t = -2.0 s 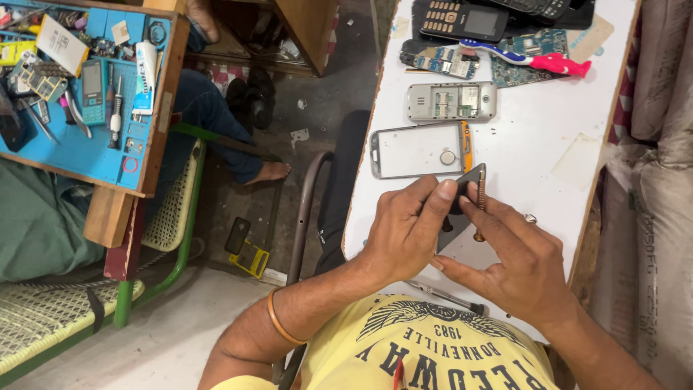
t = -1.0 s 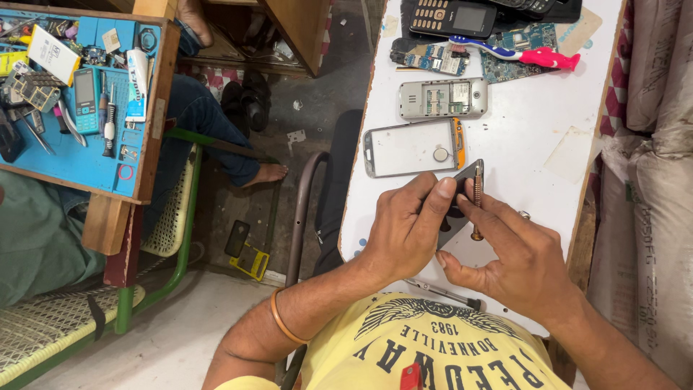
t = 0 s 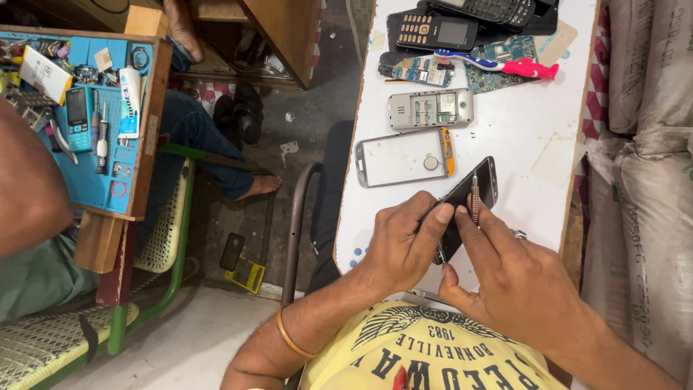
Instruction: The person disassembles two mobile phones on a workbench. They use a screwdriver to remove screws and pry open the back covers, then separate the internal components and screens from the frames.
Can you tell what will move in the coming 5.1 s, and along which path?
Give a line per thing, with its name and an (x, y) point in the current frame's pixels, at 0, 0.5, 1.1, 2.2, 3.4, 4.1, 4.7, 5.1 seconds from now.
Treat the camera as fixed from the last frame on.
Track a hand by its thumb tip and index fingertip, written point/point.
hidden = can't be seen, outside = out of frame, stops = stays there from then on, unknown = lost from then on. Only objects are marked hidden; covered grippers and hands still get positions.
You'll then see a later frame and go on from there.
copper precision screwdriver: (475, 204) (465, 213) (476, 199) (496, 194) (523, 206) (556, 211) (588, 229) (581, 223)
dark grey smartphone frame: (462, 208) (461, 204) (457, 208) (474, 211) (500, 236) (460, 223) (425, 208) (417, 212)
metal-backed LCD panel with orange flex cable: (466, 204) (464, 201) (457, 208) (478, 203) (506, 233) (513, 223) (520, 212) (510, 211)
left hand: (446, 208)/(435, 230) (454, 223)/(431, 231) (434, 210)/(415, 238) (488, 222)/(454, 243) (526, 238)/(474, 255) (447, 219)/(420, 235) (387, 203)/(388, 187) (386, 215)/(384, 190)
right hand: (449, 267)/(467, 213) (456, 271)/(459, 226) (459, 260)/(465, 206) (444, 258)/(482, 186) (509, 278)/(509, 200) (560, 272)/(553, 204) (576, 246)/(577, 204) (561, 234)/(569, 200)

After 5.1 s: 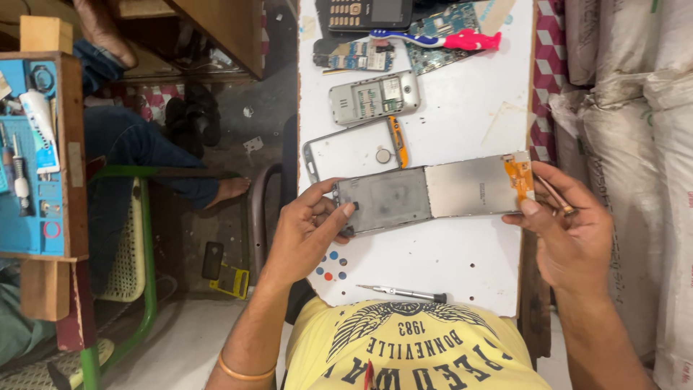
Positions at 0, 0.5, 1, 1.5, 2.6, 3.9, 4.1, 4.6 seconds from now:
copper precision screwdriver: (550, 191) (558, 187) (609, 182) (479, 136) (466, 154) (409, 222) (416, 221) (427, 219)
dark grey smartphone frame: (382, 200) (378, 205) (379, 226) (397, 249) (397, 249) (386, 247) (392, 244) (373, 259)
metal-backed LCD panel with orange flex cable: (479, 185) (481, 184) (529, 174) (411, 175) (402, 161) (340, 147) (339, 148) (327, 142)
left hand: (349, 209)/(345, 181) (340, 219)/(339, 190) (335, 222)/(335, 195) (362, 197)/(374, 180) (358, 184)/(370, 146) (325, 180)/(360, 152) (321, 179)/(359, 151) (308, 171)/(351, 147)
right hand: (531, 204)/(536, 168) (531, 194)/(540, 166) (581, 182)/(593, 162) (460, 149)/(460, 127) (442, 146)/(432, 146) (402, 281)/(396, 213) (409, 273)/(404, 212) (412, 262)/(411, 220)

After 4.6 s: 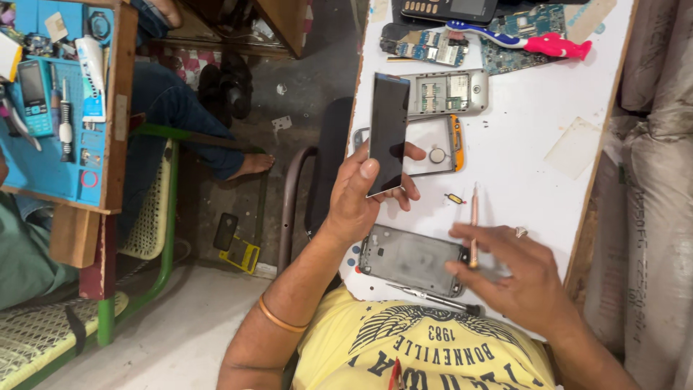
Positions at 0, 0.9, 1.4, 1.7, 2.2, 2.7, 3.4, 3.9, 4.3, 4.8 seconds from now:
copper precision screwdriver: (474, 227) (577, 206) (530, 177) (483, 142) (505, 143) (475, 129) (479, 123) (452, 163) (571, 134) (630, 54)
dark grey smartphone frame: (415, 260) (499, 221) (456, 243) stops
metal-backed LCD panel with orange flex cable: (388, 134) (400, 126) (337, 130) (391, 123) (360, 122) (349, 128) (353, 130) (388, 29) outside outside
clear touchscreen glass with orange strip: (417, 146) (417, 146) (417, 146) (417, 146) (447, 143) (455, 135) (469, 114) (473, 123) stops
silver phone body with exposed SIM slots: (442, 93) (442, 93) (442, 93) (442, 93) (442, 93) (442, 93) (436, 69) (461, 74) stops
small round silver speaker: (437, 155) (437, 155) (437, 155) (437, 155) (437, 155) (437, 155) (437, 155) (445, 182) stops
small blue circuit board: (429, 47) (429, 47) (429, 47) (429, 47) (429, 47) (429, 47) (419, 34) (451, 37) stops
large green-blue circuit board: (523, 39) (523, 39) (523, 39) (523, 39) (523, 39) (523, 39) (523, 37) (561, 33) (561, 33) (558, 44)
black phone with copper keypad: (448, 8) (448, 8) (448, 8) (448, 8) (448, 8) (448, 8) outside stops
left hand: (368, 162)/(407, 143) (377, 150)/(416, 138) (345, 171)/(358, 130) (398, 177)/(397, 122) (359, 159)/(379, 122) (338, 165)/(371, 123) (349, 165)/(372, 123) (403, 83)/(386, 32) (379, 26)/outside (420, 31)/outside
right hand: (451, 268)/(457, 227) (550, 229)/(559, 211) (505, 204)/(511, 180) (479, 189)/(480, 159) (487, 177)/(494, 159) (466, 171)/(468, 147) (473, 153)/(471, 143) (450, 197)/(449, 178) (533, 163)/(552, 134) (567, 97)/(613, 50)

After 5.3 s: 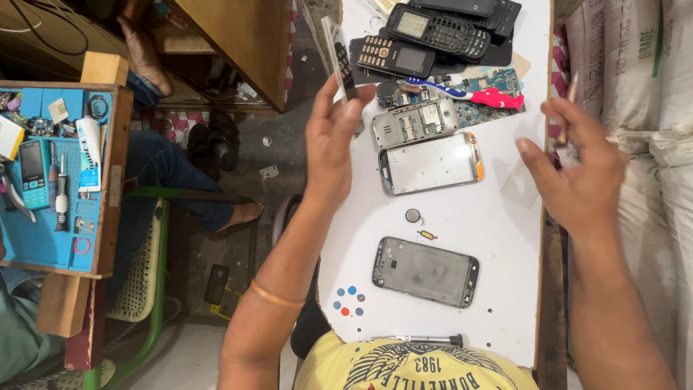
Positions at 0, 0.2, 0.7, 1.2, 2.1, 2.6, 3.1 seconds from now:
copper precision screwdriver: (567, 106) (551, 179) (467, 231) (491, 233) (483, 229) (450, 230) (487, 201)
metal-backed LCD panel with orange flex cable: (340, 67) (337, 138) (347, 172) (433, 218) (417, 239) (396, 229) (430, 191)
left hand: (353, 106)/(349, 76) (308, 160)/(363, 142) (323, 192)/(370, 174) (427, 258)/(408, 191) (404, 219)/(403, 194) (380, 206)/(392, 196) (388, 218)/(398, 195)
right hand: (522, 143)/(554, 106) (516, 200)/(532, 172) (460, 241)/(456, 230) (468, 231)/(474, 220) (457, 223)/(453, 223) (433, 232)/(426, 231) (470, 196)/(459, 194)

